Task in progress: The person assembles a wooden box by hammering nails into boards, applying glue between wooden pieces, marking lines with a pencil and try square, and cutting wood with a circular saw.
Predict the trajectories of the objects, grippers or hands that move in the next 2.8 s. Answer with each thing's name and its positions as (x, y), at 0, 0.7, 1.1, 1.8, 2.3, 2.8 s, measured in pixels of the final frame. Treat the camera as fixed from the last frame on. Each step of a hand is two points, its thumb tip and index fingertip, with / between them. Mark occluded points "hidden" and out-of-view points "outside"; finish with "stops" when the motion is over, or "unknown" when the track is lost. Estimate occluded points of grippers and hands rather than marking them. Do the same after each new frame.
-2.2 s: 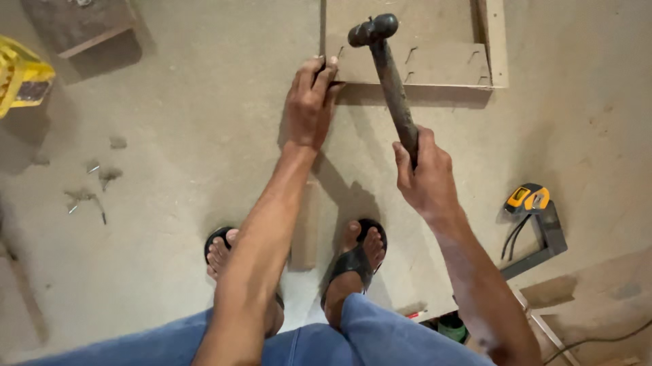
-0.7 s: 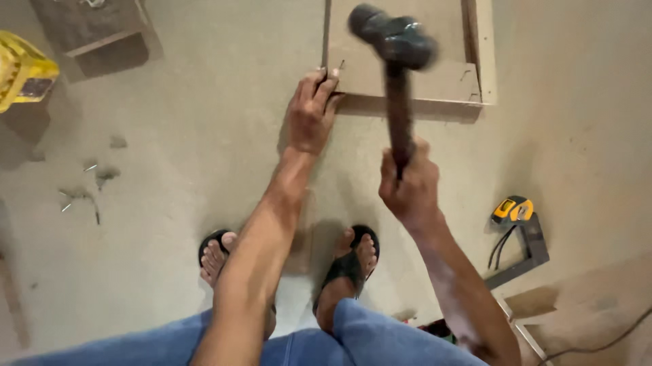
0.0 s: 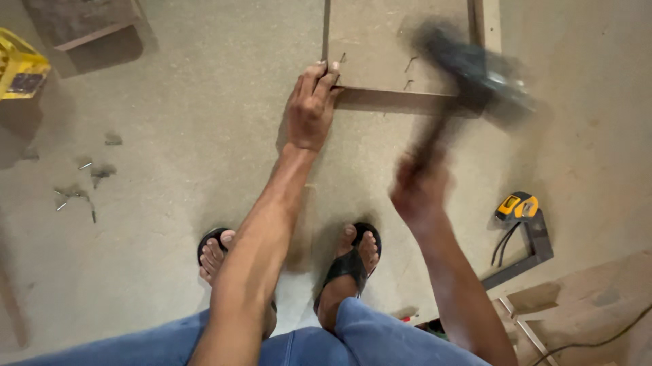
ball-peen hammer: (448, 114) (419, 91) (369, 94) (424, 111) (378, 87) (384, 76)
right hand: (409, 157)/(412, 151) (406, 151)/(419, 142) (378, 141)/(389, 135) (389, 145)/(399, 135) (381, 133)/(395, 130) (381, 131)/(393, 127)

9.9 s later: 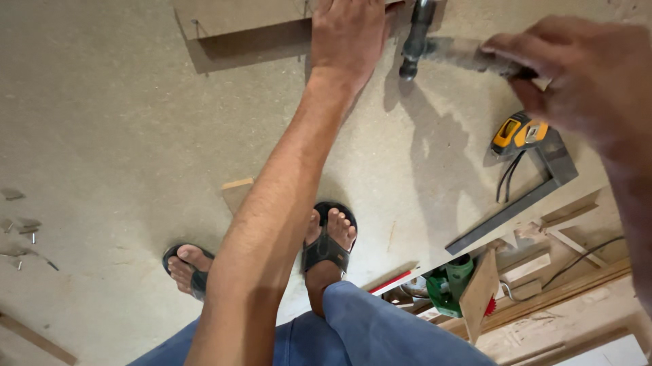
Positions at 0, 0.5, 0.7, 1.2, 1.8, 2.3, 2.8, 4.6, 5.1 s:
ball-peen hammer: (471, 55) (478, 86) (457, 109) (431, 114) (432, 92) (436, 106) (433, 104) (425, 72) (558, 65)
right hand: (509, 79)/(493, 51) (493, 120)/(505, 78) (458, 140)/(467, 118) (412, 120)/(413, 119) (405, 97)/(422, 81) (407, 120)/(426, 103) (408, 142)/(417, 133) (410, 120)/(428, 118) (457, 133)/(461, 136)

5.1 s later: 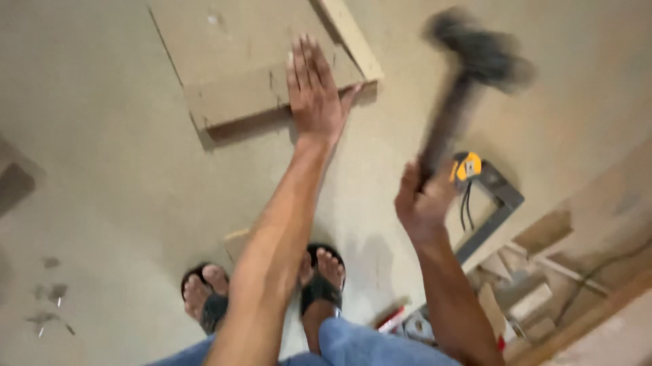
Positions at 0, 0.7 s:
ball-peen hammer: (451, 112) (368, 131)
right hand: (404, 169)/(409, 171) (367, 160)/(377, 153)

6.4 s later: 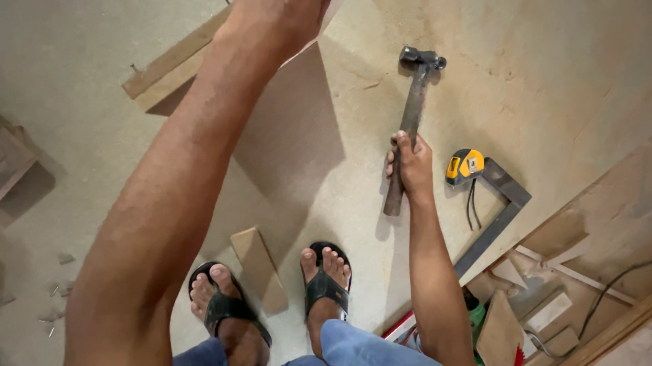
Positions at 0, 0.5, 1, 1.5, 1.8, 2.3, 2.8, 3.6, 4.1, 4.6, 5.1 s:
ball-peen hammer: (411, 124) (407, 122) (399, 124) (399, 126) (401, 134) (229, 147) (214, 150) (386, 156) (419, 181) (404, 151) (301, 70)
wooden box assembly with nails: hidden hidden hidden (188, 106) (188, 109) (226, 87) (202, 87) (197, 103) (265, 90) (288, 97) (267, 84)
right hand: (400, 132)/(394, 140) (397, 130)/(391, 139) (391, 133)/(386, 142) (390, 136)/(385, 145) (385, 154)/(387, 153) (293, 195)/(253, 148) (280, 199)/(261, 142) (366, 201)/(385, 175) (398, 203)/(402, 202) (395, 171)/(405, 164) (338, 89)/(325, 65)

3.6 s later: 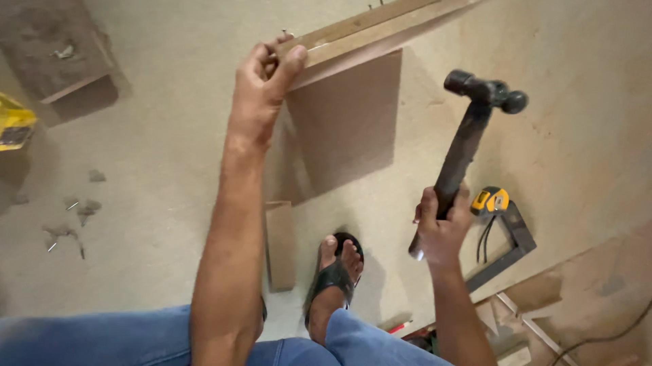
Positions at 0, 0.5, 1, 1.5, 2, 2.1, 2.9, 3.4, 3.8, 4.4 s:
ball-peen hammer: (461, 155) (467, 192) (462, 162) (406, 58) (407, 47) (411, 56) (448, 132) (518, 180) (524, 153) (471, 132)
wooden box assembly with nails: (372, 39) (404, 55) (396, 75) (383, 57) stops
left hand: (300, 53)/(294, 39) (334, 118)/(336, 64) (321, 124)/(318, 72) (311, 104)/(315, 75) (311, 109)/(318, 75) (313, 107)/(318, 74) (327, 116)/(317, 68) (324, 119)/(315, 76) (326, 113)/(296, 71) (343, 102)/(320, 103)
right hand: (427, 190)/(451, 173) (442, 206)/(443, 207) (448, 177)/(458, 174) (434, 85)/(427, 61) (414, 69)/(415, 57) (410, 63)/(414, 55) (412, 174)/(423, 161) (414, 172)/(419, 168) (426, 159)/(433, 156) (429, 165)/(433, 163)

